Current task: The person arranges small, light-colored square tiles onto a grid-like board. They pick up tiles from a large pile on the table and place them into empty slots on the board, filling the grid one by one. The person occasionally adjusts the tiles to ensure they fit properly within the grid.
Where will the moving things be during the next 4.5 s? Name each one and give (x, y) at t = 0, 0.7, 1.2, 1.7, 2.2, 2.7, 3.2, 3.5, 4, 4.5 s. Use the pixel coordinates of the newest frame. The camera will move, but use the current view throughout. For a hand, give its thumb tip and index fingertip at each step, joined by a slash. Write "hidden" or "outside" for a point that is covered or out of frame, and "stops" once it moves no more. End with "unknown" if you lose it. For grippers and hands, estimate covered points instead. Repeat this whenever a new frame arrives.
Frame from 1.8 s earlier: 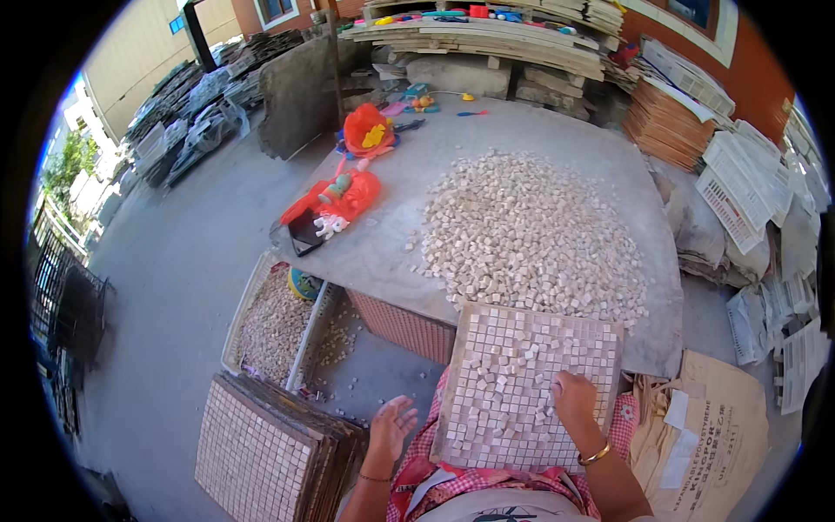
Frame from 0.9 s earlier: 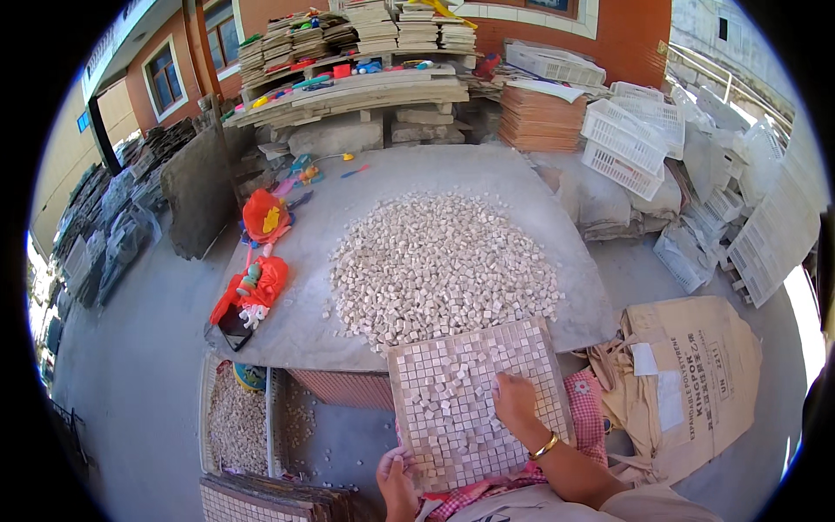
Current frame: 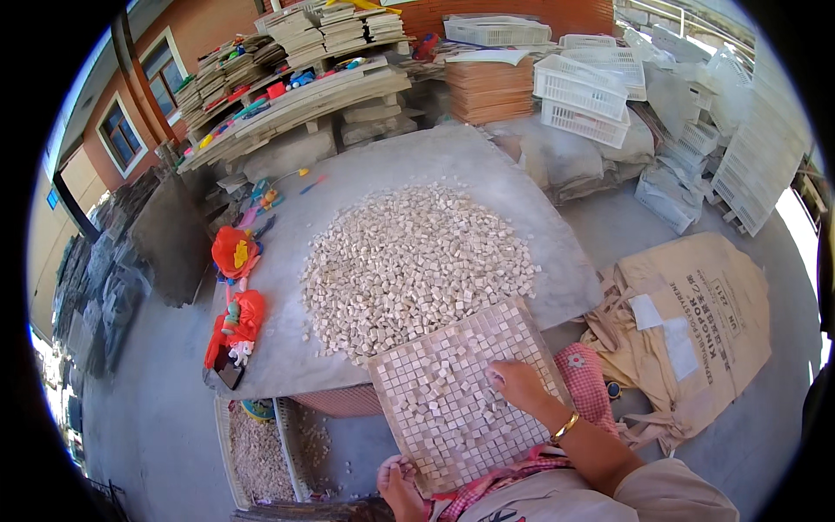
square mosaic grid board: (467, 393) (472, 391) (468, 393) (482, 419) (486, 413) (479, 394) stops
left hand: (393, 462)/(397, 457) (396, 462)/(402, 456) (397, 450)/(406, 447) (397, 483)/(408, 475) (413, 471)/(416, 464) (391, 409)/(373, 390) (431, 305)/(407, 281) (415, 292)/(406, 282) (398, 285)/(402, 286) (388, 282)/(399, 282)
right hand: (494, 379)/(494, 374) (425, 451)/(409, 431) (549, 377)/(551, 364) (573, 389)/(567, 378) (572, 394)/(571, 384) (541, 364)/(546, 334) (441, 331)/(435, 287) (434, 323)/(432, 286) (414, 311)/(414, 281) (406, 319)/(405, 289)

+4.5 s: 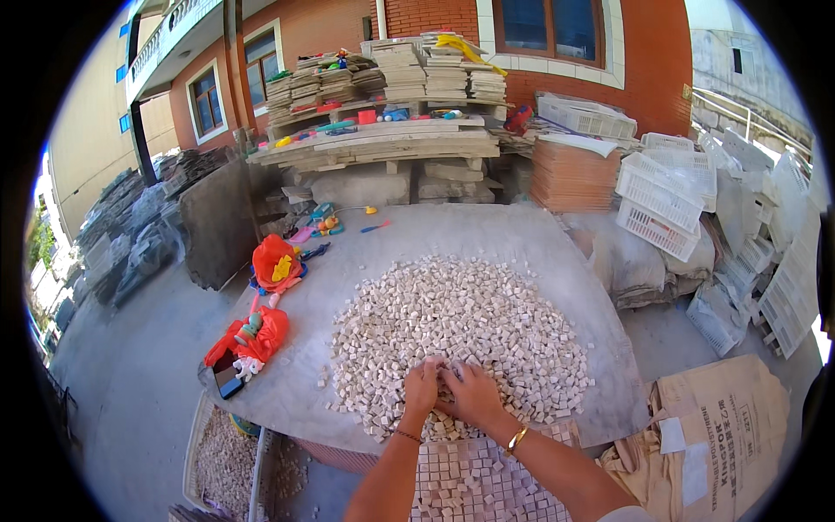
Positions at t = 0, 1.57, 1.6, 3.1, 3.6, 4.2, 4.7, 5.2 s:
handful of small square tiles: (444, 386) (509, 390) (511, 392) outside outside outside outside outside
left hand: (427, 355)/(439, 358) (489, 379)/(502, 368) (489, 378)/(502, 366) outside outside outside outside outside
right hand: (436, 399)/(444, 368) (525, 364)/(516, 362) (540, 359)/(527, 358) outside outside outside outside outside

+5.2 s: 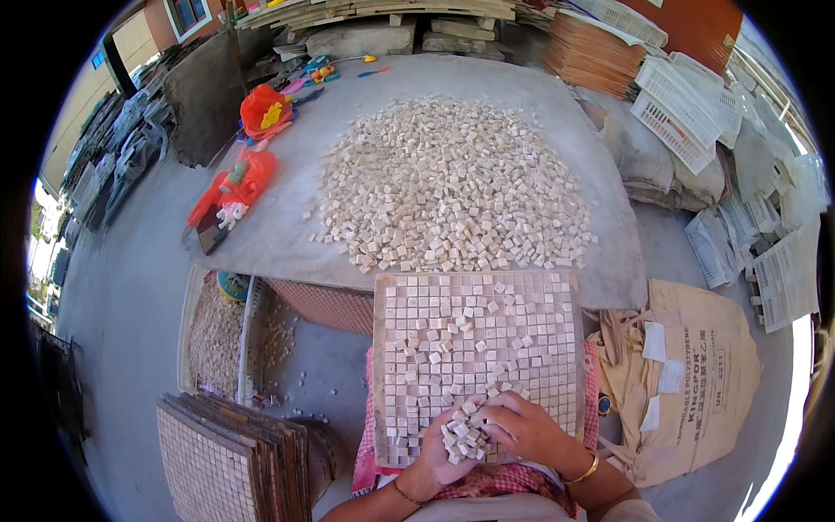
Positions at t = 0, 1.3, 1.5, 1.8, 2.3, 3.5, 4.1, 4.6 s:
left hand: (452, 408)/(475, 400) (462, 409)/(487, 403) (459, 409)/(485, 405) (462, 421)/(486, 418) (457, 418)/(476, 415) (466, 417)/(487, 415) (466, 417)/(482, 416) (464, 418)/(480, 417)
right hand: (485, 431)/(480, 416) (510, 404)/(499, 407) (494, 442)/(483, 425) (494, 453)/(477, 449) (502, 398)/(497, 379) (498, 435)/(492, 421) (495, 427)/(495, 421) (501, 426)/(492, 417)

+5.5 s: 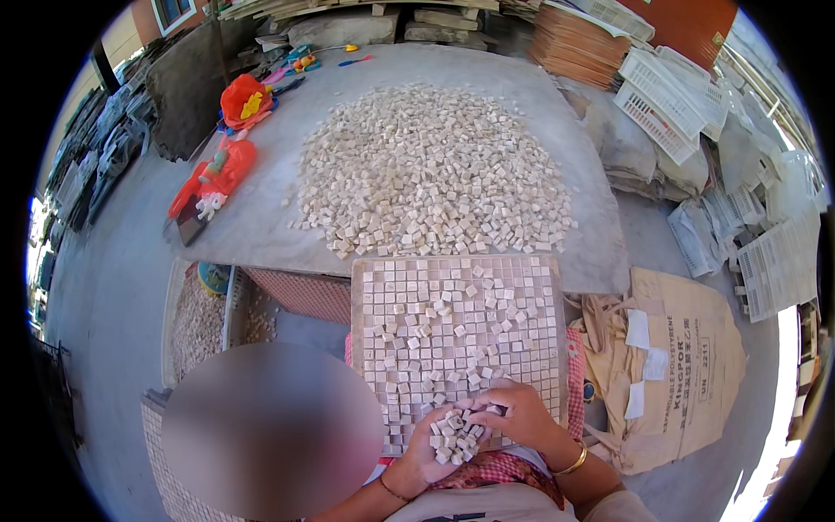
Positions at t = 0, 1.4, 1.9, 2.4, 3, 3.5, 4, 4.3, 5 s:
handful of small square tiles: (457, 436) (380, 419) (381, 418) (386, 419) (393, 421) (434, 429) (438, 418) (440, 415) (438, 401)
left hand: (448, 406)/(466, 405) (364, 390)/(370, 381) (362, 391)/(371, 382) unknown
right hand: (474, 417)/(477, 408) (498, 398)/(494, 379) (496, 421)/(492, 414) (513, 397)/(511, 393) (473, 417)/(465, 408) (461, 408)/(455, 393) (469, 433)/(461, 417) (464, 428)/(463, 407) (478, 420)/(482, 401)

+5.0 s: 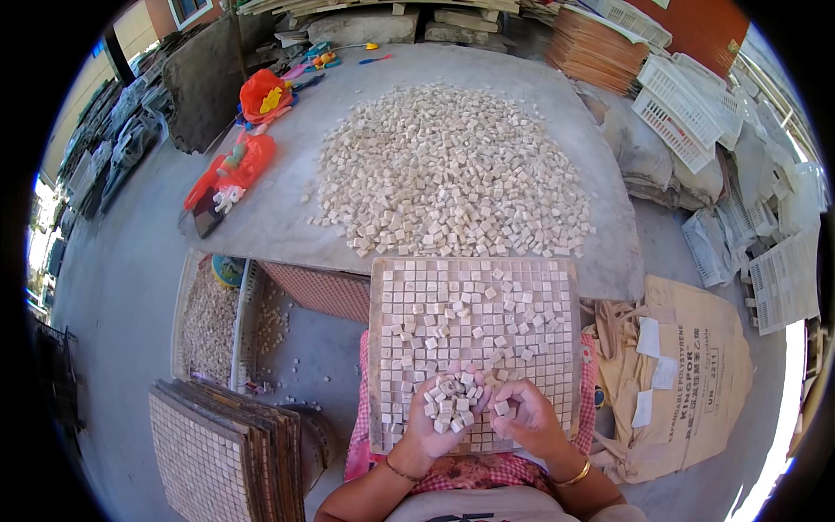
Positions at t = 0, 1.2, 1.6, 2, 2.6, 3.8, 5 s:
handful of small square tiles: (451, 402) (455, 402) (454, 404) (455, 402) (453, 397) (457, 391) (469, 396)
left hand: (440, 376)/(455, 365) (444, 376)/(468, 370) (442, 378)/(464, 371) (444, 376)/(465, 369) (439, 371)/(459, 361) (444, 367)/(468, 362) (457, 371)/(478, 364)
right hand: (491, 421)/(496, 403) (466, 440)/(465, 419) (482, 418)/(479, 401) (479, 419)/(478, 401) (505, 353)/(506, 335) (468, 425)/(466, 407) (480, 410)/(477, 392)

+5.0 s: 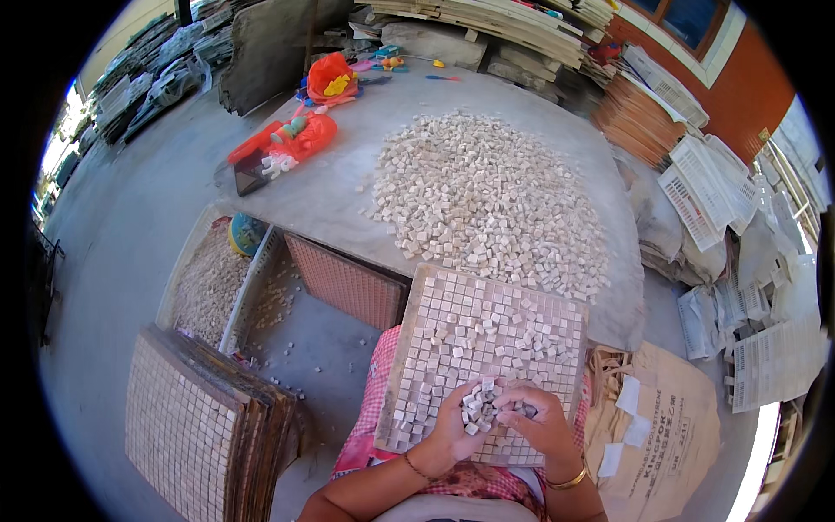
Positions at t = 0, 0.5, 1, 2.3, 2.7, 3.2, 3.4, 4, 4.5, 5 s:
right hand: (499, 417)/(497, 401) (513, 399)/(506, 400) (492, 423)/(493, 416) (518, 391)/(523, 375) (476, 434)/(480, 420) (487, 430)/(490, 418) (463, 427)/(465, 414) (501, 417)/(496, 409) (477, 414)/(477, 405) (502, 408)/(502, 396)

